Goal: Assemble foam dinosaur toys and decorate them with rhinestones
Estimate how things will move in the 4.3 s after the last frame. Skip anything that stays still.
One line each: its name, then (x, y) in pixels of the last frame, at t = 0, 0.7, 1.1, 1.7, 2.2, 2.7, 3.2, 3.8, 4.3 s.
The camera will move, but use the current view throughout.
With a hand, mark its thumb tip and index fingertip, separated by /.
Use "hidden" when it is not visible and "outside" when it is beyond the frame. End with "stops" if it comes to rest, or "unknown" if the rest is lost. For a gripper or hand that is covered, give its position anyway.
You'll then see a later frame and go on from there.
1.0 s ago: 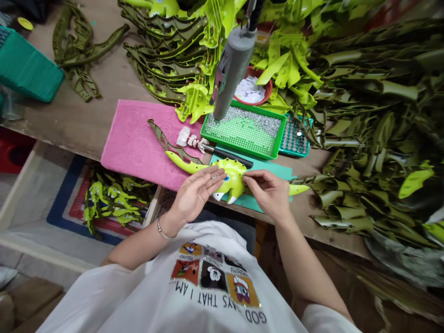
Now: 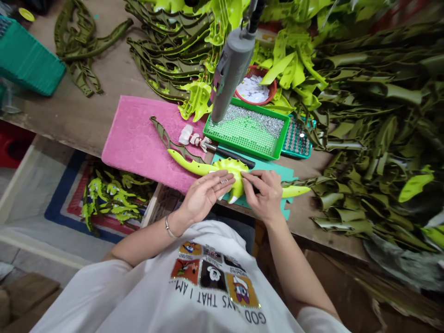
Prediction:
handful of small silver screws: (224, 181) (207, 184) (200, 184) (184, 185) (180, 185) (165, 179) (163, 180) (198, 179) (202, 180)
left hand: (220, 178)/(227, 172) (202, 181)/(209, 173) (194, 178)/(202, 171) (178, 176)/(187, 169) (174, 175)/(183, 167) (157, 171)/(164, 161) (152, 171)/(161, 161) (204, 173)/(202, 164) (196, 169)/(206, 163)
right hand: (245, 179)/(240, 175) (222, 178)/(224, 173) (214, 178)/(214, 174) (208, 174)/(209, 168) (198, 169)/(196, 166) (179, 162)/(176, 160) (169, 160)/(169, 158) (222, 187)/(222, 184) (223, 200)/(215, 202)

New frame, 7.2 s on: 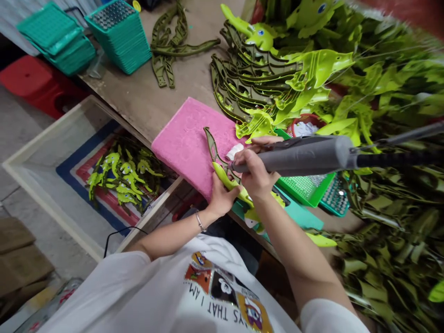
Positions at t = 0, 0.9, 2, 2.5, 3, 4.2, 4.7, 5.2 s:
lime and olive dinosaur toy bow: (255, 205) (252, 203) hidden (263, 210) (256, 209) (263, 207) (263, 201) (265, 203)
grey electric screwdriver: (295, 157) (255, 141) (304, 189) (379, 222) hidden (378, 225) outside (426, 285)
right hand: (246, 151)/(249, 148) (214, 149)/(222, 148) (250, 183)/(252, 177) (289, 194)/(294, 184) unknown

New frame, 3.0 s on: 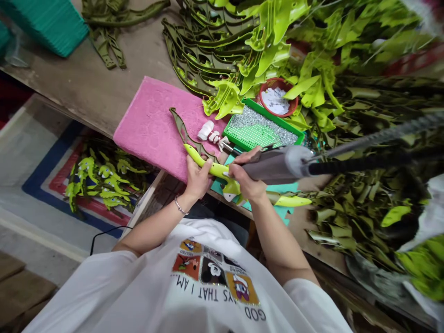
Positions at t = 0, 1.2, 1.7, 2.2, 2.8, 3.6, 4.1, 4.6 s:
lime and olive dinosaur toy bow: (234, 185) (241, 181) (239, 176) (241, 177) (242, 178) (231, 168) (231, 165) (239, 173)
grey electric screwdriver: hidden (320, 169) (411, 234) (360, 212) (382, 218) (277, 184) (256, 183) (342, 135)
left hand: (213, 158)/(201, 153) (217, 158)/(201, 150) (213, 154)/(196, 147) (215, 155)/(198, 146) (226, 191)/(212, 173) (227, 189)/(226, 180) (225, 185)/(224, 180) (231, 196)/(237, 157)

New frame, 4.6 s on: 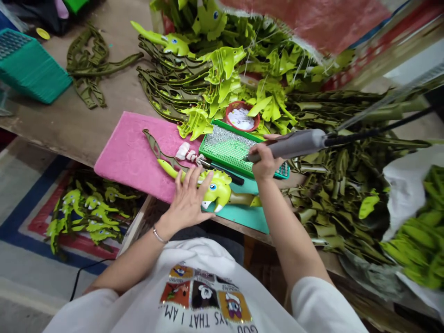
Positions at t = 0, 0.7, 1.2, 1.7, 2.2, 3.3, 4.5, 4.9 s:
lime and olive dinosaur toy bow: (216, 188) (207, 187) (212, 186) (212, 187) (211, 186) (187, 178) stops
grey electric screwdriver: (289, 146) (282, 145) (312, 177) (292, 188) (275, 198) (284, 142) (309, 157) (292, 148)
left hand: (214, 212)/(212, 174) (203, 209)/(200, 168) (216, 203)/(213, 170) (218, 203)/(214, 170) (212, 202)/(210, 168) (218, 200)/(214, 179) stops
right hand: (260, 141)/(263, 146) (253, 142)/(258, 141) (261, 171)/(266, 162) unknown

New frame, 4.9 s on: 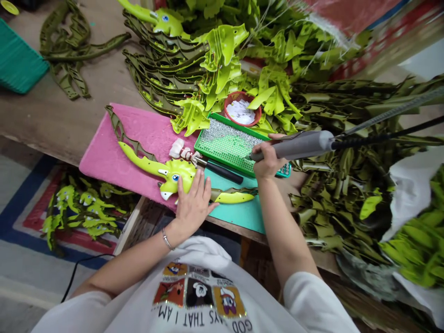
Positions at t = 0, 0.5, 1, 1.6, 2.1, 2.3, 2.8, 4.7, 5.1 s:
lime and olive dinosaur toy bow: (180, 178) (180, 178) (180, 179) (180, 178) (173, 186) (129, 208) (126, 212) hidden (125, 214)
grey electric screwdriver: (296, 146) (317, 154) (317, 213) (313, 172) (268, 141) (256, 137) (216, 124) stops
hammer with cloth-wrapped head and black handle: (201, 161) (201, 161) (201, 161) (201, 161) (201, 161) (201, 161) (201, 161) (176, 176) (175, 144)
left hand: (216, 200)/(210, 177) (216, 204)/(240, 193) (219, 203)/(240, 194) (215, 202)/(230, 189) (145, 175)/(165, 160) (94, 208)/(112, 186) (119, 225)/(96, 206) unknown
right hand: (264, 140)/(268, 141) (275, 146)/(277, 148) (267, 198)/(274, 196) (261, 172)/(266, 163) (231, 146)/(239, 138) (223, 144)/(233, 136) (219, 153)/(242, 140) (177, 184)/(169, 170) (173, 157)/(168, 141)

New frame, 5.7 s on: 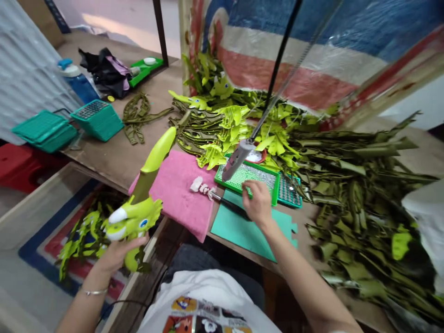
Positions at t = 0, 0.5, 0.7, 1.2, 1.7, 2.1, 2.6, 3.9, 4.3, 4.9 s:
lime and olive dinosaur toy bow: (136, 220) (159, 187) (156, 187) (156, 193) (155, 202) (151, 208) (154, 225) (152, 228) (146, 229) (168, 229)
hammer with cloth-wrapped head and black handle: (218, 198) (218, 198) (218, 198) (218, 198) (218, 198) (218, 198) (220, 199) (210, 189) (204, 200) (196, 215)
left hand: (146, 237)/(147, 229) (155, 212)/(172, 198) (155, 211)/(175, 192) (167, 214)/(166, 210) (174, 223)/(166, 206) (167, 225)/(141, 201) (155, 241)/(142, 221) (145, 246)/(156, 227) (141, 245)/(150, 235) (162, 248)/(166, 225)

